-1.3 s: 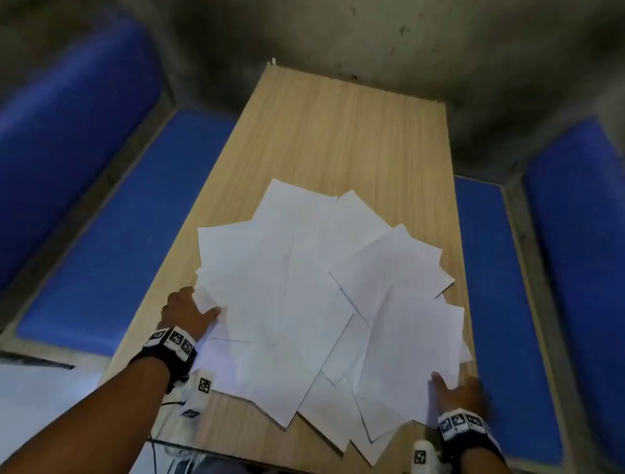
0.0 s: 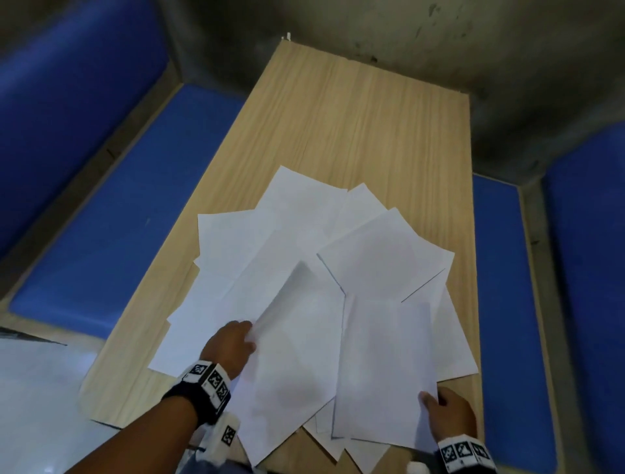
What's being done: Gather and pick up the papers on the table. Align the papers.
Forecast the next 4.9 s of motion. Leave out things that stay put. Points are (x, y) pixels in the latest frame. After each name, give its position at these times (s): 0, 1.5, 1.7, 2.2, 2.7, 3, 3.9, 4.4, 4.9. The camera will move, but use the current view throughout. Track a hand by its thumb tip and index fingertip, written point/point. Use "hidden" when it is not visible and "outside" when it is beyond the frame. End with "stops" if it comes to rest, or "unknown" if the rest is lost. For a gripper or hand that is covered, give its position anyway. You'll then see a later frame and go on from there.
white paper sheets: (312, 323) (314, 304) (302, 287) (291, 299) (272, 304) (278, 301) (325, 285) (317, 323) (320, 331)
left hand: (252, 343)/(252, 334) (235, 292)/(238, 293) (206, 276)/(207, 270) (166, 305)/(166, 302) (154, 325)/(158, 317) (157, 311)/(153, 304) (280, 316)/(264, 289) (293, 337)/(282, 311) (277, 333)/(272, 328)
right hand: (423, 394)/(422, 403) (410, 276)/(409, 283) (451, 279)/(446, 284) (365, 290)/(369, 297) (350, 298)/(355, 297) (385, 308)/(382, 301) (362, 324)/(368, 303) (342, 342)/(356, 317) (358, 357)/(355, 336)

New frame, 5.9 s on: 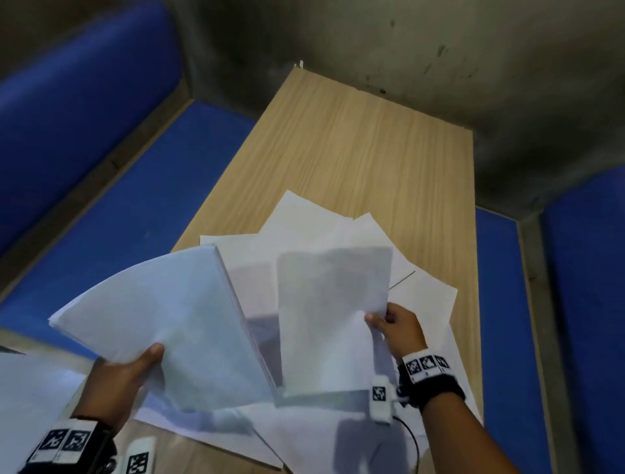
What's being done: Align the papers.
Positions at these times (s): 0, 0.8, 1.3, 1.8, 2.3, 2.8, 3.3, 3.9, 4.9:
white paper sheets: (181, 330) (169, 343) (187, 341) (201, 347) (231, 350) (351, 363) (315, 412) (317, 383) (166, 350)
left hand: (156, 347)/(152, 337) (150, 356)/(135, 352) (167, 355)/(157, 350) (181, 360)/(159, 350) (209, 366)/(200, 362) (246, 365)/(239, 369) (270, 383)/(286, 395) (289, 411)/(280, 378) (147, 375)/(132, 363)
right hand: (368, 319)/(368, 314) (333, 277)/(349, 271) (363, 292)/(372, 297) (420, 342)/(431, 343) (446, 350)/(452, 348) (436, 377)/(433, 355) (359, 405)/(369, 377) (341, 403)/(370, 367) (325, 428)/(342, 397)

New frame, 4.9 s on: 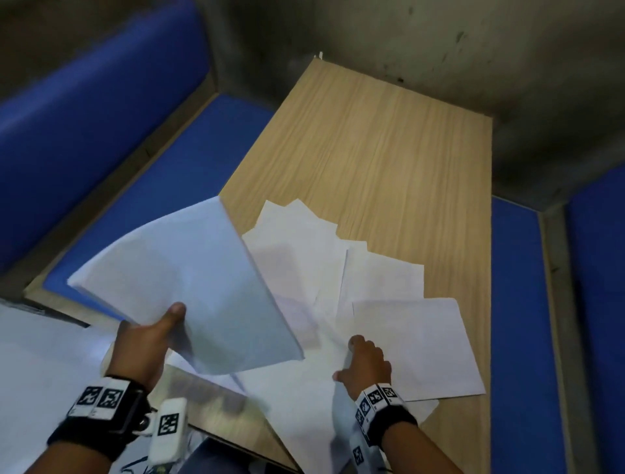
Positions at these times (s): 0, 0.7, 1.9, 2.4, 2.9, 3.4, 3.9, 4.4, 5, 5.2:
white paper sheets: (195, 288) (199, 317) (202, 316) (137, 322) (92, 360) (60, 288) (163, 273) (293, 316) (311, 302) (315, 311)
left hand: (180, 305)/(167, 298) (176, 329)/(167, 323) (178, 327)/(174, 322) (122, 340)/(116, 343) (71, 385)/(65, 408) (60, 307)/(60, 332) (154, 289)/(147, 299) (258, 331)/(257, 314) (287, 312)/(275, 296) (288, 324)/(281, 296)
right hand: (333, 372)/(349, 348) (419, 310)/(396, 295) (412, 302)/(416, 301) (345, 250)/(343, 236) (285, 301)/(280, 283) (314, 301)/(301, 309) (327, 328)/(316, 329) (350, 310)/(350, 296) (337, 325)/(355, 295) (337, 330)/(353, 302)

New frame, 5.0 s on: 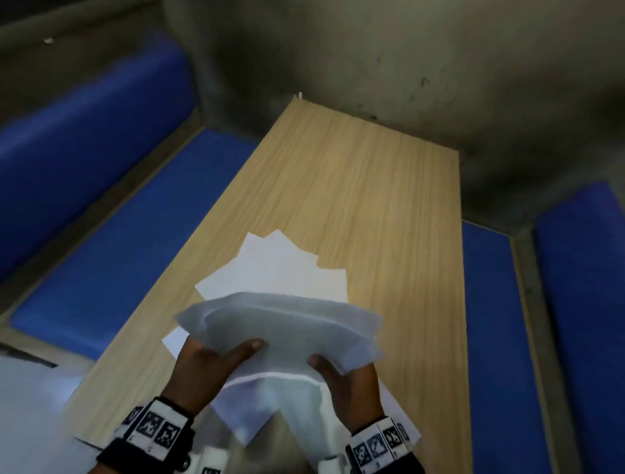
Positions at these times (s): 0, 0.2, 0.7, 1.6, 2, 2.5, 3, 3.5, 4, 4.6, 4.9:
white paper sheets: (283, 334) (288, 343) (282, 357) (123, 343) (150, 339) (177, 343) (185, 347) (169, 359) (142, 362) (127, 359) (118, 357)
left hand: (260, 345)/(247, 329) (261, 357)/(254, 329) (257, 363)/(249, 348) (97, 364)/(81, 357) (125, 357)/(114, 349) (156, 355)/(143, 351) (161, 363)/(146, 360) (143, 376)/(131, 374) (117, 379)/(102, 374) (101, 373)/(91, 376) (93, 371)/(81, 373)
right hand: (309, 357)/(327, 325) (311, 362)/(326, 332) (308, 357)/(312, 341) (278, 312)/(309, 304) (299, 310)/(309, 301) (379, 382)/(372, 375) (367, 394)/(376, 388) (344, 395)/(348, 386) (320, 335)/(338, 333) (287, 297)/(310, 304) (283, 289)/(294, 290)

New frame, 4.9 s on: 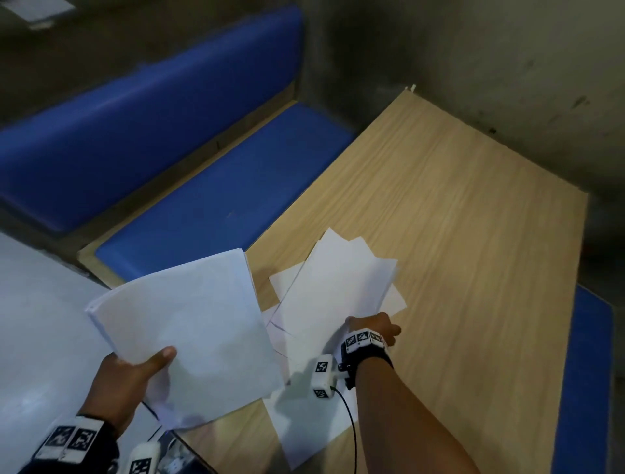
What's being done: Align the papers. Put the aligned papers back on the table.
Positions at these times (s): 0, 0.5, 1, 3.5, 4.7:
white paper sheets: (193, 337) (191, 335) (194, 336) (381, 450) (453, 450)
left hand: (171, 348)/(158, 343) (170, 347)/(156, 345) (173, 348)/(161, 344) (329, 392)/(360, 413) (428, 404)/(413, 381)
right hand: (361, 310)/(370, 312) (350, 314)/(363, 318) (352, 319)/(363, 307) outside/(432, 444) outside/(537, 467)

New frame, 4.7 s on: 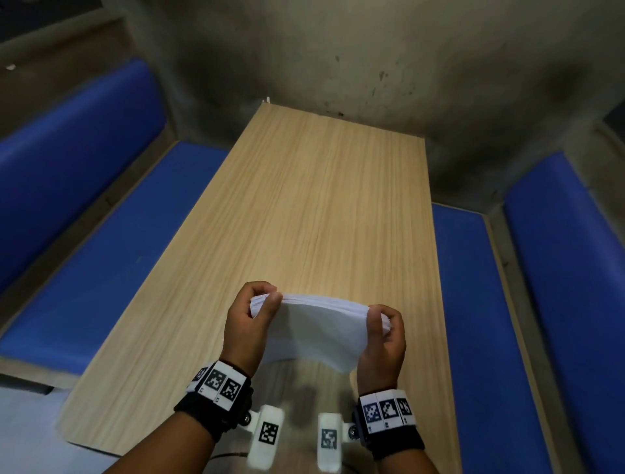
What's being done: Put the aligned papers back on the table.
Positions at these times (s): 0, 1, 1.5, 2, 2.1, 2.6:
white paper sheets: (317, 327) (306, 359) (295, 351) (292, 369) stops
left hand: (277, 297)/(274, 293) (277, 364)/(267, 341) (267, 362)/(260, 354) (244, 388)/(239, 365) (238, 400)/(231, 397) (242, 399)/(226, 394)
right hand: (369, 311)/(370, 310) (331, 377)/(336, 376) (321, 391)/(330, 367) (330, 401)/(344, 395) (328, 410)/(335, 412) (326, 409)/(335, 415)

